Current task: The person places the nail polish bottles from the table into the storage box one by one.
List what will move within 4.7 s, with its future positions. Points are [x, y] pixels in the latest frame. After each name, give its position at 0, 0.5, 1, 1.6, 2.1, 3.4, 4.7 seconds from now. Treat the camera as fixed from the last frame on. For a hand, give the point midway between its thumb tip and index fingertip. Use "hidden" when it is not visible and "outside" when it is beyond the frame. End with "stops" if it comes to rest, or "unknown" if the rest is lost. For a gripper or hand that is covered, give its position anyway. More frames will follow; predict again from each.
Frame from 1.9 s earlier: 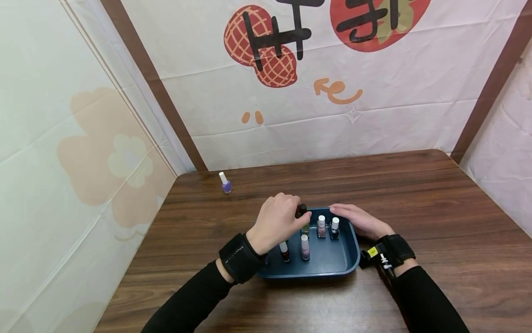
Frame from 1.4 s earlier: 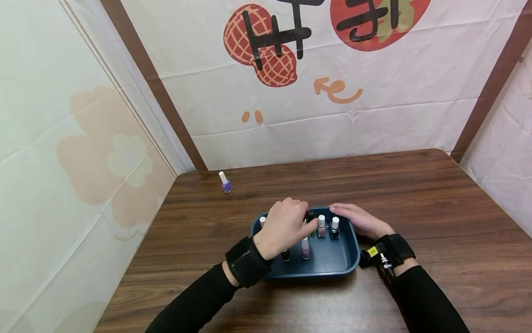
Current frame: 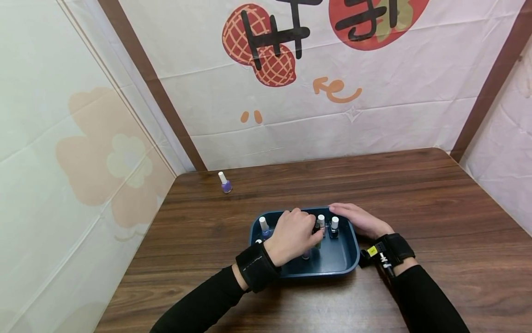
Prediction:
green nail polish bottle with black cap: [317, 238] [317, 242] [317, 246] [317, 246] [318, 248] stops
left hand: [306, 233] [307, 235] [309, 237] [308, 238] [309, 240] stops

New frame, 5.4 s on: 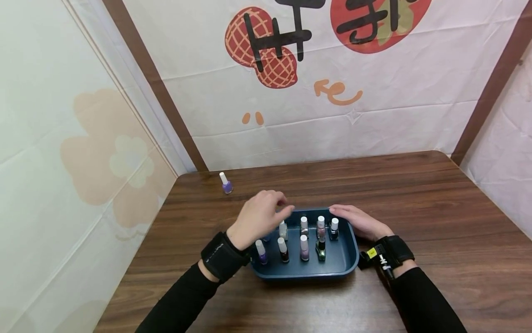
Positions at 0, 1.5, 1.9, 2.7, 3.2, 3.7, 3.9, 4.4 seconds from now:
left hand: [279, 208] [211, 187] [212, 182] stops

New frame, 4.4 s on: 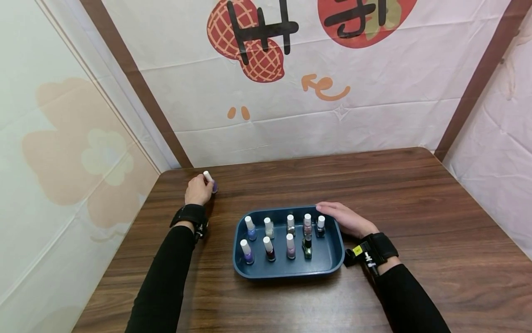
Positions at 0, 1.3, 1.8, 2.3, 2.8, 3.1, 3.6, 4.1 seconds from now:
purple nail polish bottle with white cap: [211, 182] [214, 182] [215, 182] [218, 181] [221, 181] [223, 181] [226, 181] [231, 182]
left hand: [199, 182] [202, 183] [204, 183] [208, 182] [211, 182] [213, 182] [216, 183] [220, 184]

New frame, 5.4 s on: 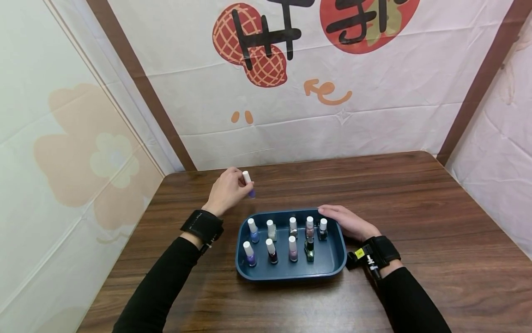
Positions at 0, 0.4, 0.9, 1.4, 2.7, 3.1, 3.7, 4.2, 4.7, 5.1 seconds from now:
purple nail polish bottle with white cap: [249, 184] [255, 185] [264, 187] [270, 190] [288, 198] [291, 202] [298, 205] [304, 210] [311, 215] [316, 220]
left hand: [238, 186] [245, 187] [254, 189] [260, 190] [277, 199] [281, 202] [288, 207] [295, 211] [301, 215] [305, 219]

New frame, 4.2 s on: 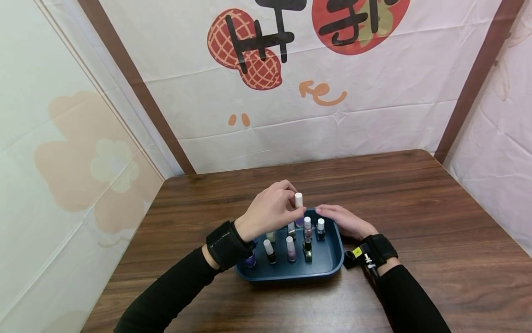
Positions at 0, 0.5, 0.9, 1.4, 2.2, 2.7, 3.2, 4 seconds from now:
purple nail polish bottle with white cap: [299, 210] [306, 214] [312, 219] [316, 225] [322, 235] [324, 238] [325, 241] [327, 244]
left hand: [290, 211] [296, 215] [301, 219] [306, 226] [310, 236] [312, 239] [313, 241] [315, 244]

